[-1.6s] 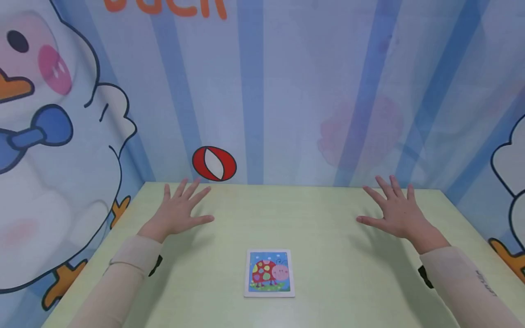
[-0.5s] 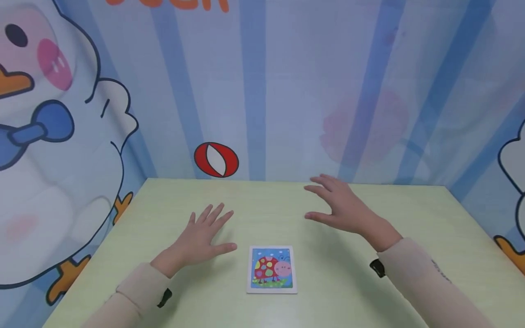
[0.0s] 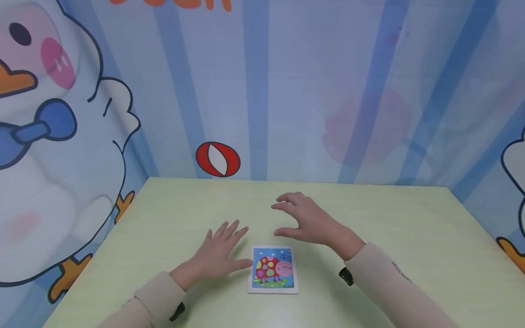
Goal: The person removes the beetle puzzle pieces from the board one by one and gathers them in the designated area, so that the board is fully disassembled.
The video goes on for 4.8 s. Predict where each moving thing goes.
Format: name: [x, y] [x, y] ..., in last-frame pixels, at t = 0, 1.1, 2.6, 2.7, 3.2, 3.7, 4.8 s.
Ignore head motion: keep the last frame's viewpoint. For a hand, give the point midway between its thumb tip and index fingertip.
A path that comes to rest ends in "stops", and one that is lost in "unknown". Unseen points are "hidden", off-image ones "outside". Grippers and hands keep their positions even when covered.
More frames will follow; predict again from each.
right hand: [273, 217] [255, 245] stops

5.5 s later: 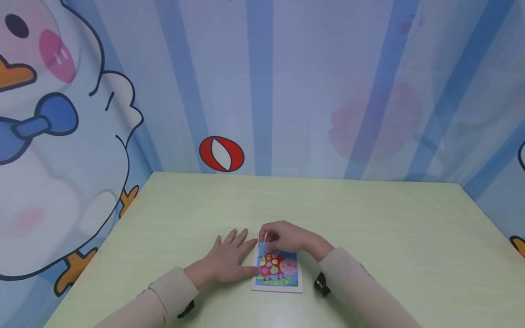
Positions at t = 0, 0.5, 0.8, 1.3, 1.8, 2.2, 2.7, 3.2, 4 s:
blue corner puzzle piece with yellow tab: [264, 249] [284, 230] [302, 220] [311, 218] stops
right hand: [262, 240] [282, 222] [298, 213] [307, 210] [308, 211] [308, 212] [307, 212] [301, 209] [273, 235]

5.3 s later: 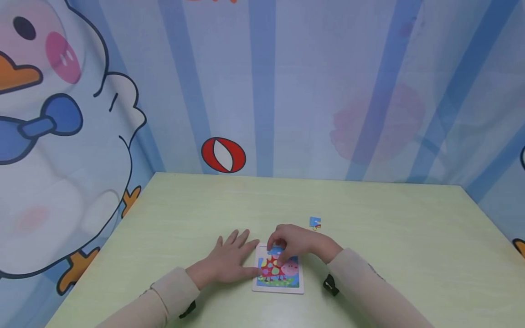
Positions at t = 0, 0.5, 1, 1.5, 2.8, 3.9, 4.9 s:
blue edge puzzle piece with red bottom: [276, 253] [276, 252] [276, 253] [276, 252] [290, 239] [336, 218] [334, 222]
right hand: [271, 250] [271, 251] [271, 251] [271, 251] [289, 231] [329, 210] [327, 215]

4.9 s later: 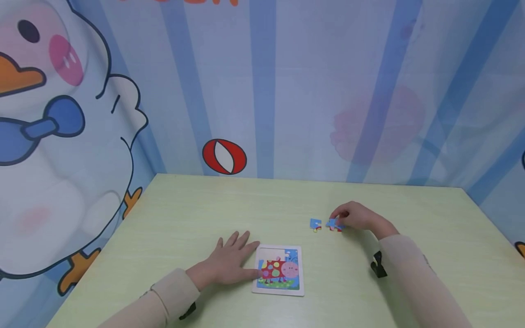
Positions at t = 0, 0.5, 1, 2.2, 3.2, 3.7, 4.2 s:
right hand: [328, 217] [327, 218] [328, 218] [299, 222] [284, 249] [285, 254] [285, 255]

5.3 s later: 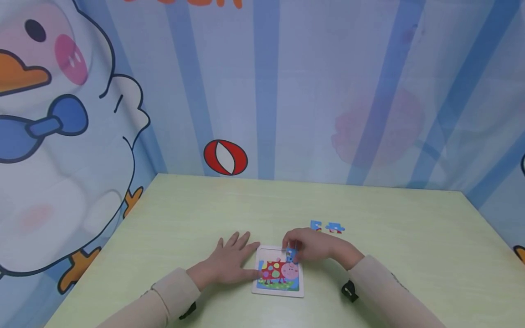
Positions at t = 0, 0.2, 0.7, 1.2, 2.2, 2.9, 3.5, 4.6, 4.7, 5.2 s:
blue corner puzzle piece with pink tab: [291, 254] [292, 254] [292, 255] [301, 247] [352, 226] [355, 229] stops
right hand: [286, 248] [286, 246] [288, 244] [297, 235] [341, 216] [345, 219] [345, 220] [324, 208] [318, 210] [285, 228]

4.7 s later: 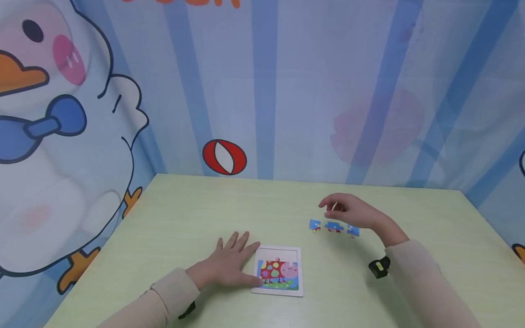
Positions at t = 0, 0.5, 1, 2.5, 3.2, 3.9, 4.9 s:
red and yellow spotted puzzle piece: [263, 268] [263, 268] [263, 268] [264, 267] [264, 266] [264, 266] [292, 246]
right hand: [317, 209] [285, 228] [269, 247] [264, 261] [264, 260] [263, 253] [290, 235]

